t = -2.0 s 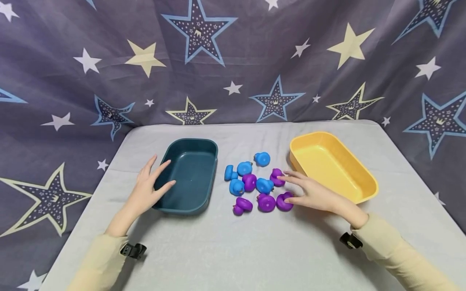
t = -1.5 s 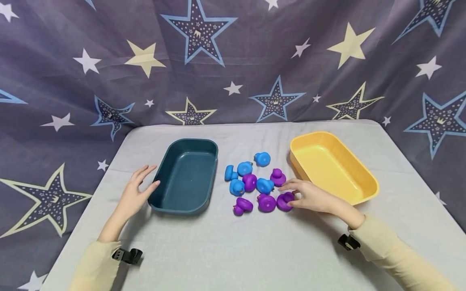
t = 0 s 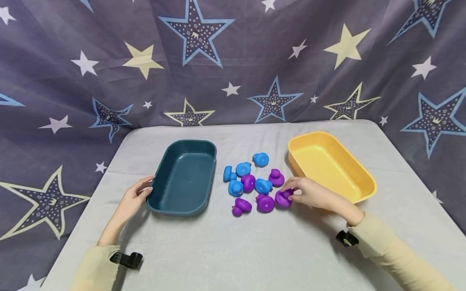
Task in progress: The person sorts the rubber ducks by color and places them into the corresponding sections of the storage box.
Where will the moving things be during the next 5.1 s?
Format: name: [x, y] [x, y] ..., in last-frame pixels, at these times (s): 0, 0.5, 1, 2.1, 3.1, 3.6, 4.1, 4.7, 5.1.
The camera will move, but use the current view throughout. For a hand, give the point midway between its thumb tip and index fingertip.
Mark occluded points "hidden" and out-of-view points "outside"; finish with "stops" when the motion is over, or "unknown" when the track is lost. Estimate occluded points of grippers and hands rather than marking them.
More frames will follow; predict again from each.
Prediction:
purple rubber duck: [284, 198] [276, 191] [264, 185] [227, 173] [207, 163] [200, 160] [198, 158] [205, 163] [205, 163]
right hand: [279, 194] [271, 187] [259, 181] [224, 169] [203, 159] [197, 155] [195, 153] [198, 150] [203, 149]

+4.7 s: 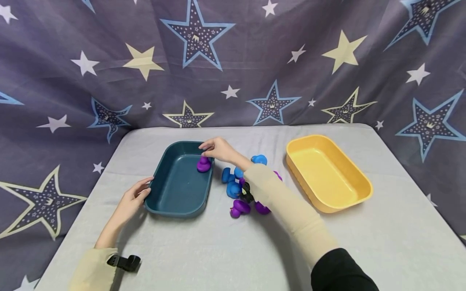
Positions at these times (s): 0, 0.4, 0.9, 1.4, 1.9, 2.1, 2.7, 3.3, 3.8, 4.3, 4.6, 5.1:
right hand: [197, 151] [202, 150] [215, 159] [234, 164] [253, 166] [257, 168] [263, 173] [265, 174] [266, 175] [266, 174] [266, 174] [265, 169]

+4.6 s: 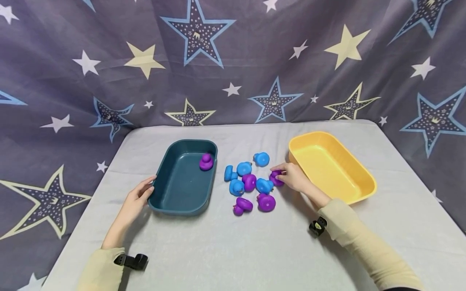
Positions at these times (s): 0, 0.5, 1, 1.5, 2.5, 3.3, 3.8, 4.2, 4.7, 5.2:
purple rubber duck: [277, 178] [275, 173] [270, 168] [260, 165] [235, 161] [216, 162] [206, 164] [202, 166] [201, 168] [200, 170]
right hand: [269, 172] [267, 167] [262, 162] [252, 160] [227, 155] [208, 156] [198, 159] [194, 160] [193, 163] [192, 166]

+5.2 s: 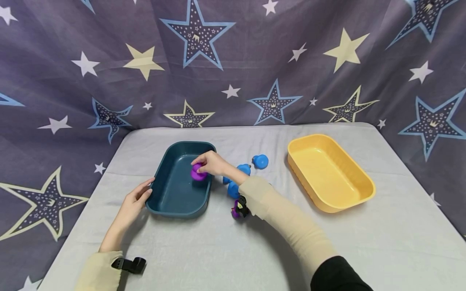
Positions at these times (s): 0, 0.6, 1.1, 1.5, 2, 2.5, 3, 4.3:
right hand: [191, 167] [192, 166] [198, 167] [205, 168] [221, 172] [236, 179] [247, 190] [256, 205]

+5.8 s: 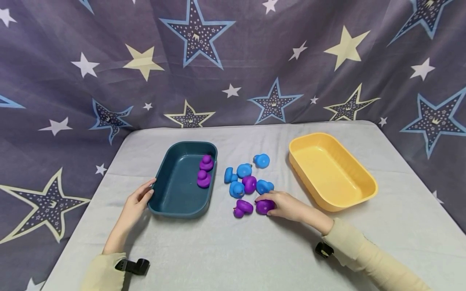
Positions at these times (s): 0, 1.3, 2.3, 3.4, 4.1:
purple rubber duck: [265, 206] [256, 197] [232, 189] [209, 187] [201, 187]
right hand: [256, 207] [248, 198] [224, 191] [201, 189] [193, 187]

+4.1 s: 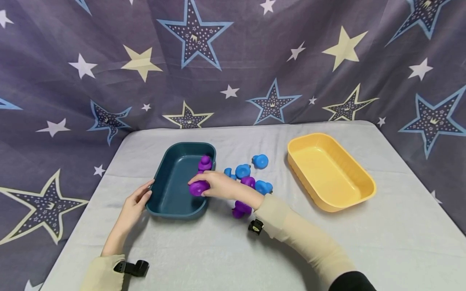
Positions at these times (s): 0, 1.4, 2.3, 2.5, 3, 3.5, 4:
purple rubber duck: [199, 188] [195, 203] stops
right hand: [191, 188] [196, 187] [217, 180] [222, 179] [232, 178] [237, 181] [240, 183]

